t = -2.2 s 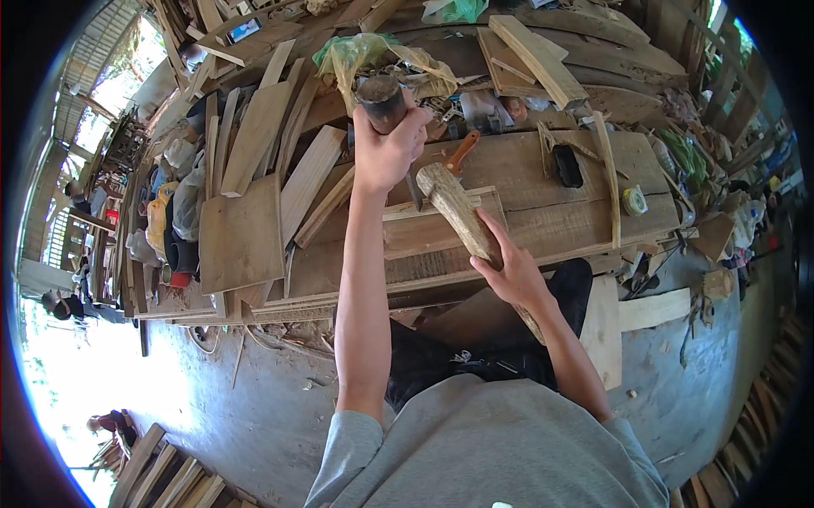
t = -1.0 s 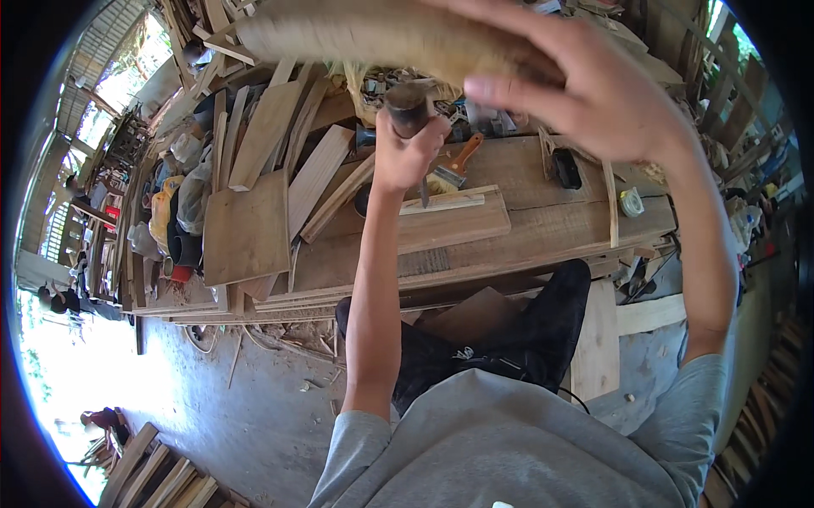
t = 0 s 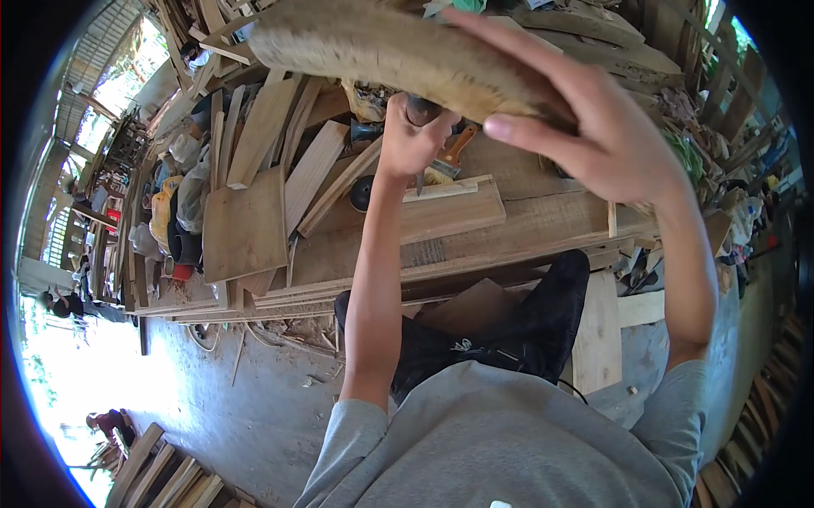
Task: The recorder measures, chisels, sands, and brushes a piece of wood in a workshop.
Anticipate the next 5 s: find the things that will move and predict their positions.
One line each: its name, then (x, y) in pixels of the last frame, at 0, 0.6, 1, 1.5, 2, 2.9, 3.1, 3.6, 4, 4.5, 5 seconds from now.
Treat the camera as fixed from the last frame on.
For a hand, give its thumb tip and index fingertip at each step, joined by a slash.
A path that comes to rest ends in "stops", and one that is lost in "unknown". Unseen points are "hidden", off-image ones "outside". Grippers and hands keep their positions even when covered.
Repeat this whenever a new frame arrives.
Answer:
chisel with round wooden handle: (422, 127) (400, 118) (383, 134) (347, 139) (363, 135) (381, 129) (377, 130) (383, 125) (389, 137) (381, 127) (395, 136)
rough wooden club mallet: (477, 86) (524, 82) (508, 193) (487, 240) (488, 243) (498, 68) (439, 63) (520, 88) (455, 109) (510, 58) (457, 110)
left hand: (453, 111)/(442, 121) (431, 110)/(417, 115) (412, 116)/(393, 137) (379, 116)/(360, 133) (395, 114)/(372, 133) (416, 120)/(399, 122) (410, 120)/(396, 124) (415, 114)/(404, 120) (421, 115)/(407, 120) (415, 110)/(398, 121) (415, 117)/(408, 122)
right hand: (489, 124)/(459, 29) (511, 87)/(507, 4) (504, 211)/(514, 154) (488, 259)/(495, 215) (487, 259)/(493, 217) (424, 89)/(384, 2) (391, 92)/(330, 5) (421, 45)/outside (431, 112)/(383, 5) (469, 82)/(443, 9) (457, 132)/(441, 47)

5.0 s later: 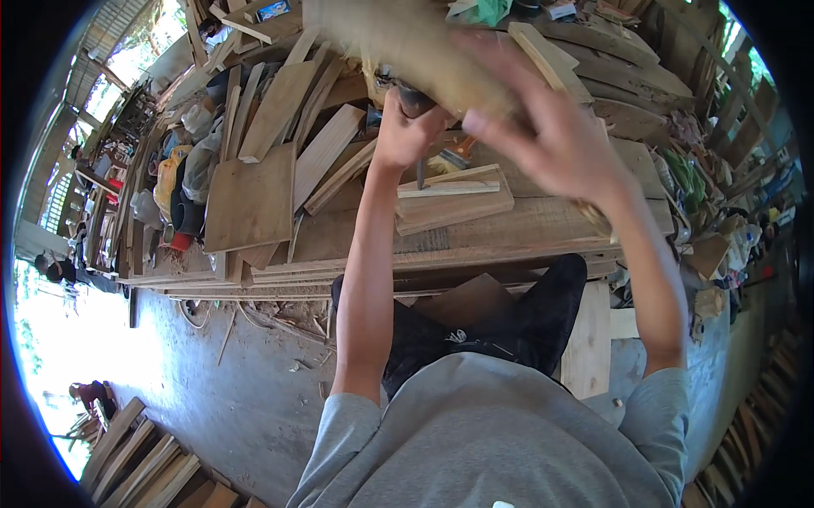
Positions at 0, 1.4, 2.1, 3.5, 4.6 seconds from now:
chisel with round wooden handle: (416, 119) (399, 107) (405, 102) (410, 97) (420, 108)
rough wooden club mallet: (483, 95) (484, 221) (483, 223) (550, 6) (507, 75)
left hand: (437, 104)/(430, 107) (430, 88)/(417, 97) (434, 82)/(426, 92) (439, 85)/(432, 89) (449, 92)/(439, 99)
right hand: (483, 114)/(475, 38) (480, 234)/(491, 187) (480, 237)/(492, 191) outside (504, 83)/outside

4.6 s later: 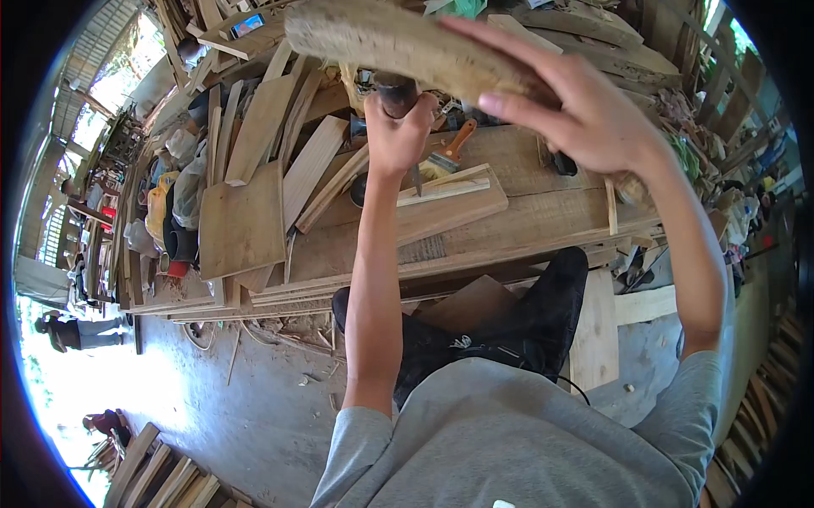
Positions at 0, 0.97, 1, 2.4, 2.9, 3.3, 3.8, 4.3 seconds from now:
chisel with round wooden handle: (402, 117) (402, 117) (403, 115) (419, 108) (411, 111) (425, 108) (425, 119) (402, 186)
rough wooden club mallet: (490, 79) (507, 39) (537, 42) (574, 99) (545, 72) (587, 86) (525, 118) (537, 193)
left hand: (431, 97)/(421, 105) (434, 101)/(424, 106) (433, 101)/(424, 106) (449, 97)/(438, 114) (440, 96)/(432, 114) (451, 96)/(443, 114) (456, 99)/(447, 117) (440, 171)/(419, 185)
right hand: (487, 88)/outside (499, 77)/(475, 22) (503, 59)/(483, 1) (588, 65)/outside (522, 90)/outside (573, 91)/outside (530, 129)/(520, 28) (531, 204)/(541, 169)

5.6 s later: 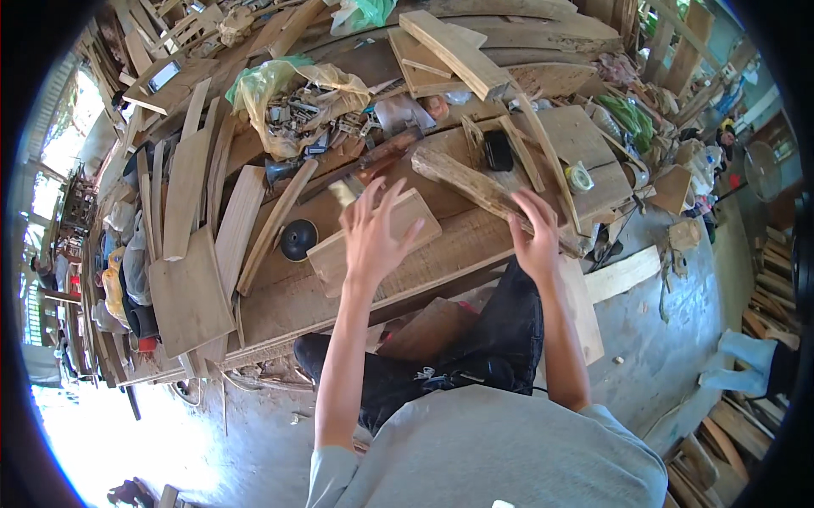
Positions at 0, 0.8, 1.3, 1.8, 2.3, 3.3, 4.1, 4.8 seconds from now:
rectangular wooden workpiece: (375, 239) (377, 251) stops
black round sanding disc: (298, 240) (298, 240) (303, 236) (414, 234) (397, 247) (395, 248) (382, 241) (357, 250)
left hand: (416, 222)/(393, 177) (398, 273)/(364, 224) (310, 229)/(300, 217) (422, 237)/(426, 224) (399, 248)/(400, 237) (412, 258)/(406, 245) (398, 250)/(395, 234) (385, 255)/(380, 243)
right hand: (514, 215)/(517, 193) (463, 255)/(466, 228) (414, 273)/(413, 207) (417, 277)/(418, 202) (414, 279)/(418, 200) (414, 274)/(419, 203) stops

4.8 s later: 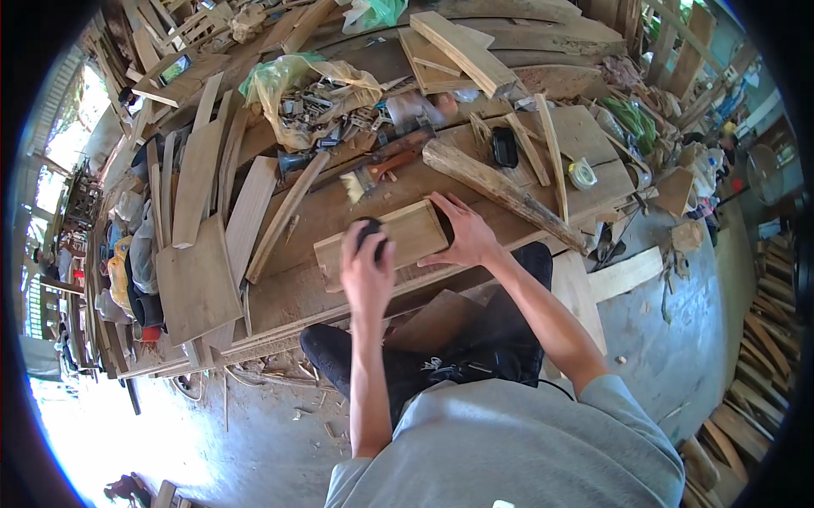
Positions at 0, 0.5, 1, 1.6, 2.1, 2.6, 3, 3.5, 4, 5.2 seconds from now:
black round sanding disc: (369, 237) (361, 239) (379, 236) (417, 233) (424, 228) (427, 228) (371, 240) (360, 238) (414, 232) (435, 234)
left hand: (395, 244)/(391, 232) (388, 242)/(385, 231) (395, 250)/(393, 235) (432, 247)/(432, 230) (436, 242)/(434, 224) (442, 242)/(440, 226) (396, 245)/(391, 233) (389, 242)/(383, 229) (427, 246)/(426, 234) (442, 249)/(442, 234)

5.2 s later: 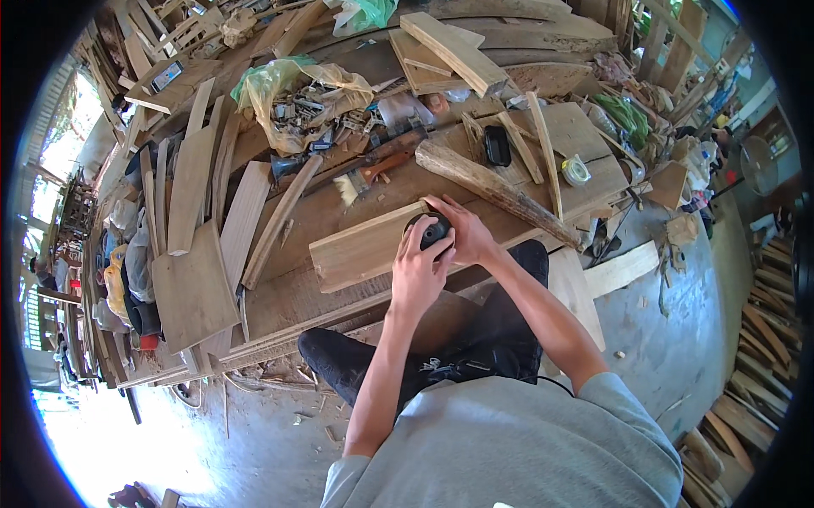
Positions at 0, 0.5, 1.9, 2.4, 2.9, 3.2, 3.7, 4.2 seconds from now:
black round sanding disc: (430, 235) (410, 230) (375, 221) (392, 247) (356, 226) (345, 245) (342, 249) (379, 221)
left hand: (437, 250)/(437, 235) (418, 242)/(417, 229) (405, 235)/(402, 221) (401, 255)/(399, 242) (387, 234)/(382, 221) (369, 253)/(363, 241) (366, 252)/(359, 241) (407, 232)/(403, 219)

